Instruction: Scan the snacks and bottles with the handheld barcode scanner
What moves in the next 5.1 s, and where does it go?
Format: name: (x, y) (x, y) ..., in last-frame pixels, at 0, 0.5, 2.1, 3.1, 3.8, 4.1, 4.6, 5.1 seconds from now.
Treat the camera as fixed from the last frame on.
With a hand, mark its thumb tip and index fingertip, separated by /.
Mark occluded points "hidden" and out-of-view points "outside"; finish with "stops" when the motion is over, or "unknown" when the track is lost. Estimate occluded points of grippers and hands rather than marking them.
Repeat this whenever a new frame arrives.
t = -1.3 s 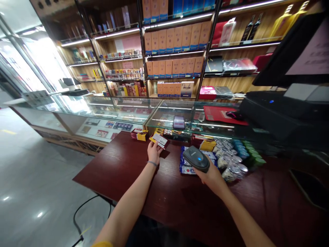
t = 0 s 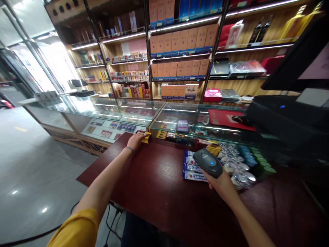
handheld barcode scanner: (208, 163) (208, 163) (273, 158) (204, 162) (197, 166) (198, 166) (204, 163) (204, 164)
yellow and red snack packet: hidden hidden (213, 145) (165, 143) (165, 143) (165, 143) (146, 127) (144, 134)
left hand: (142, 139)/(148, 136) (143, 138)/(148, 135) (210, 150)/(214, 149) (164, 145)/(161, 146) (164, 145)/(161, 145) (164, 144)/(161, 145) (144, 131)/(144, 129) (142, 137)/(145, 137)
right hand: (200, 170)/(205, 168) (201, 169)/(206, 169) (255, 160)/(256, 172) (200, 171)/(202, 163) (195, 176)/(194, 164) (195, 175)/(196, 164) (200, 171)/(200, 161) (200, 170)/(201, 162)

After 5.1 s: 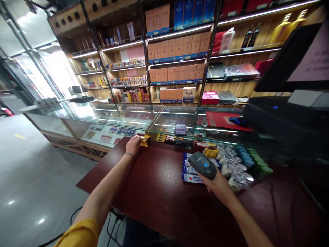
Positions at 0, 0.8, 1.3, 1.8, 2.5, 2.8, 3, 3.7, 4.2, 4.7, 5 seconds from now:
handheld barcode scanner: (203, 165) (203, 166) (232, 157) (262, 156) (256, 156) (247, 157) (228, 159) (194, 170) (197, 167) (201, 166) (202, 166)
yellow and red snack packet: hidden hidden hidden (211, 146) (212, 146) (177, 144) (166, 145) (162, 146) (160, 144) (139, 130) (144, 136)
left hand: (142, 141)/(144, 141) (145, 144)/(146, 140) (160, 143)/(161, 137) (207, 156)/(213, 148) (205, 153)/(214, 150) (176, 149)/(173, 144) (165, 147)/(161, 147) (161, 148)/(158, 148) (159, 145)/(157, 147) (136, 133)/(137, 130) (140, 140)/(144, 137)
right hand: (198, 172)/(199, 164) (198, 172)/(199, 165) (221, 163)/(225, 167) (247, 161)/(253, 173) (243, 161)/(248, 167) (234, 162)/(239, 166) (217, 164)/(220, 161) (194, 180)/(191, 167) (196, 176)/(195, 163) (198, 175)/(197, 163) (199, 175)/(199, 162)

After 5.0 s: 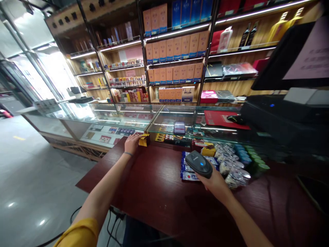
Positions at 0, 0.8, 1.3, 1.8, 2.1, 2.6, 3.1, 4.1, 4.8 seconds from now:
handheld barcode scanner: (199, 164) (199, 164) (217, 156) (238, 154) (239, 154) (228, 156) (197, 167) (202, 163) (202, 163)
blue and white candy stick: hidden hidden (198, 156) (198, 156) (200, 157) (170, 146) (169, 155) (157, 142) (137, 151)
left hand: (139, 140)/(143, 137) (143, 141)/(146, 136) (159, 143)/(158, 134) (201, 168)/(204, 161) (202, 169)/(204, 165) (169, 146)/(172, 145) (172, 151)/(173, 152) (155, 145)/(157, 142) (138, 153)/(140, 151)
right hand: (196, 172)/(196, 160) (196, 172)/(197, 161) (209, 164)/(212, 165) (227, 161)/(232, 172) (227, 160)/(232, 172) (216, 162)/(220, 170) (197, 176)/(197, 162) (198, 172)/(199, 164) (197, 171)/(200, 167)

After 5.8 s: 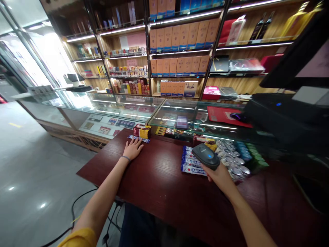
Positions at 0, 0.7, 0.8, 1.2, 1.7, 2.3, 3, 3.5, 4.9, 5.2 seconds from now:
handheld barcode scanner: (206, 156) (227, 152) (228, 152) (232, 152) (205, 156) (197, 161) (203, 158) (204, 158) (218, 153) (229, 152)
blue and white candy stick: hidden (205, 153) (205, 153) (205, 154) (176, 147) (176, 147) (146, 140) (137, 139) stops
left hand: (142, 145)/(142, 139) (200, 175)/(203, 167) (204, 177)/(206, 169) (199, 162)/(201, 159) (176, 146)/(173, 145) (177, 148)/(173, 144) (146, 142)/(150, 140) (138, 141)/(141, 140) (154, 142)/(155, 138) (186, 156)/(189, 153)
right hand: (200, 163)/(202, 159) (218, 158)/(222, 162) (218, 158)/(223, 162) (221, 157)/(225, 163) (200, 164)/(202, 155) (196, 170)/(195, 156) (199, 165)/(200, 156) (199, 165)/(200, 155) (210, 160)/(213, 160) (219, 159)/(223, 162)

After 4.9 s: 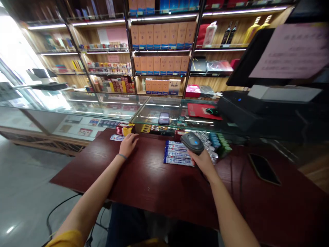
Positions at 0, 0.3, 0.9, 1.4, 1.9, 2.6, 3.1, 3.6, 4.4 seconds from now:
handheld barcode scanner: (192, 143) (200, 141) (205, 140) (192, 144) (178, 153) (182, 150) (184, 149) (186, 149) (191, 145)
blue and white candy stick: (178, 143) (178, 143) (181, 145) (156, 142) (156, 142) (132, 128) (121, 140) stops
left hand: (137, 139)/(138, 135) (168, 150)/(170, 146) (180, 156)/(184, 156) (157, 140)/(156, 139) (156, 140)/(156, 139) (134, 131)/(134, 129) (121, 141)/(123, 141) (118, 143)/(123, 141) (123, 140)/(125, 135)
right hand: (186, 150)/(189, 150) (192, 148)/(196, 151) (198, 146)/(201, 154) (186, 150)/(189, 146) (176, 160)/(175, 148) (178, 157)/(180, 148) (180, 156)/(182, 155) (181, 155)/(183, 148) (184, 151)/(186, 148)

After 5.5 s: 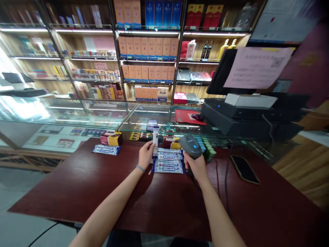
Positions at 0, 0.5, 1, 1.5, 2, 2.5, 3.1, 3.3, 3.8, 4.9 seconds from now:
handheld barcode scanner: (191, 146) (168, 158) (169, 157) (171, 155) (173, 154) (174, 155) (185, 148) (188, 147) (189, 147) (166, 159)
blue and white candy stick: (155, 140) (144, 146) (141, 145) (104, 140) (104, 154) stops
blue and white candy stick: hidden hidden hidden hidden hidden hidden (169, 152) (169, 152) (170, 152) (141, 151)
left hand: (155, 144)/(156, 143) (146, 147)/(146, 146) (143, 146)/(143, 144) (106, 143)/(106, 142) (102, 155)/(105, 155) (102, 156)/(104, 155) (143, 154)/(146, 150) (164, 158)/(167, 154) (170, 157)/(172, 156) (142, 148)/(143, 148)
right hand: (182, 152)/(186, 155) (167, 167)/(167, 155) (168, 165)/(169, 156) (167, 163)/(171, 160) (168, 162)/(170, 156) (169, 161)/(171, 155) (178, 154)/(182, 156) (180, 152)/(185, 157) (181, 152)/(186, 157) (166, 168)/(165, 156)

